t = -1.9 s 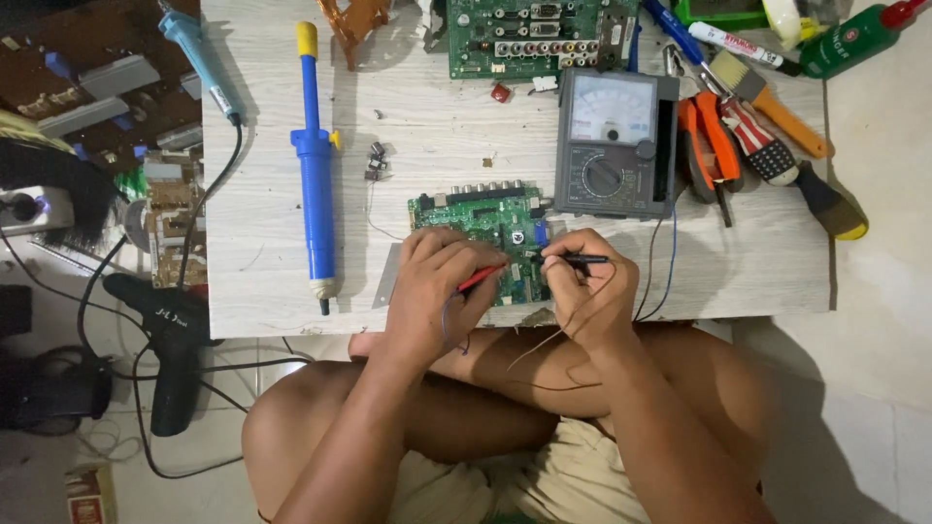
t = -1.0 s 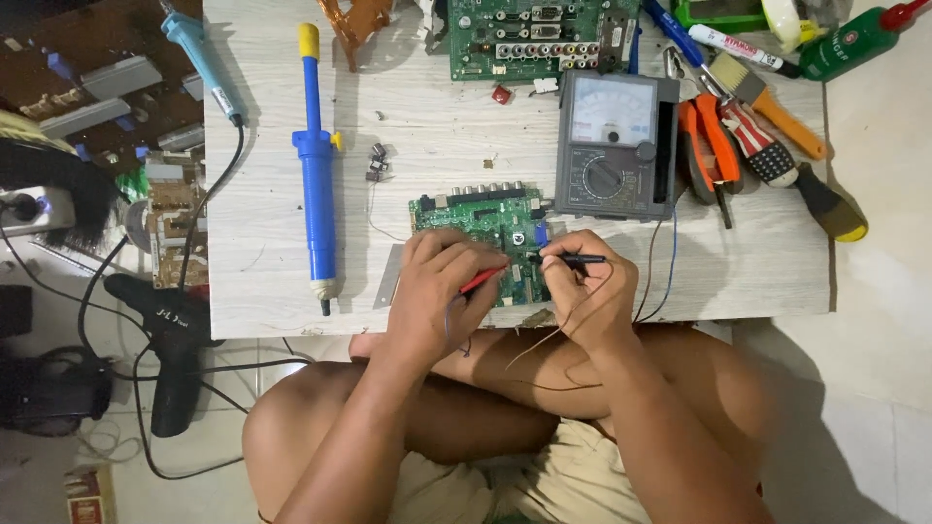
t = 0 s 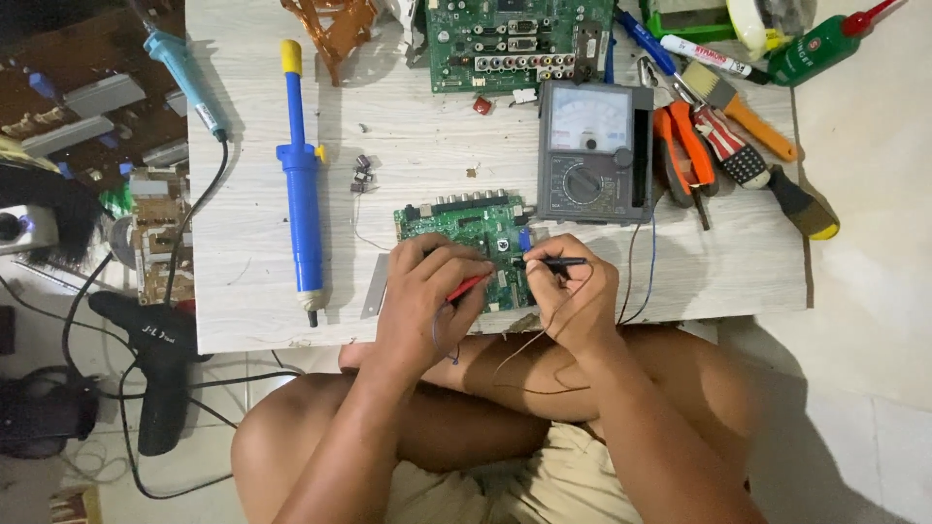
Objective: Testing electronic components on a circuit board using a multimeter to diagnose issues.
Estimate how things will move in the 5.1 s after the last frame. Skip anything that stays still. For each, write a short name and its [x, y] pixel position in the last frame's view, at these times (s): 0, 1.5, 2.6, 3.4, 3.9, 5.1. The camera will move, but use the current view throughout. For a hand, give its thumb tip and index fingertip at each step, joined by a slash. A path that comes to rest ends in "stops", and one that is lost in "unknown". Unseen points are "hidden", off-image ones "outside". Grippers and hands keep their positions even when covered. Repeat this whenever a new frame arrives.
red multimeter probe: [465, 288] [462, 287] [479, 366] [593, 284] [590, 263] [587, 266]
black multimeter probe: [559, 262] [576, 255] [510, 312] [603, 305] [599, 288] [593, 287]
left hand: [490, 275]/[493, 267] [485, 275]/[491, 265] [492, 352]/[496, 346] [400, 297]/[387, 277] [414, 291]/[401, 275] [416, 282]/[419, 273]
right hand: [536, 264]/[526, 261] [547, 257]/[539, 254] [492, 332]/[479, 317] [570, 284]/[572, 267] [569, 261]/[572, 245] [569, 266]/[564, 251]

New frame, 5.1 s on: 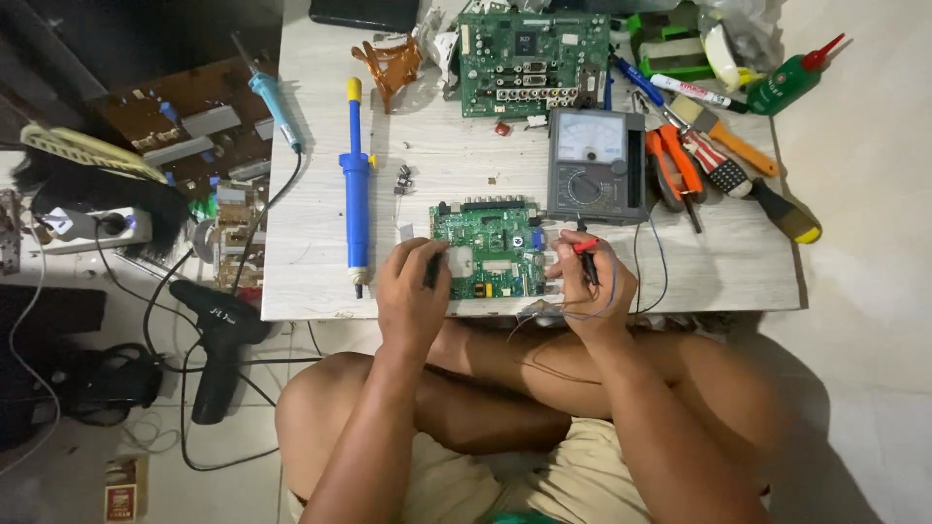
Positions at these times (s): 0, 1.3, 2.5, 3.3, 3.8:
red multimeter probe: [582, 246] [585, 241] [556, 298] [621, 304] [596, 323]
black multimeter probe: [588, 263] [589, 261] [571, 257] [627, 264] [599, 256]
small green circuit board: [488, 249] [488, 249] [477, 245] [513, 250] [486, 235]
small dark heatsink: [433, 271] [478, 303] [464, 290] hidden hidden
left hand: [442, 256]/[445, 245] [505, 297]/[497, 287] [492, 291]/[478, 274] [449, 264]/[429, 225] [443, 269]/[412, 213]
right hand: [568, 245]/[564, 234] [566, 242]/[562, 232] [532, 264]/[561, 270] [586, 255]/[622, 286] [560, 270]/[593, 291]

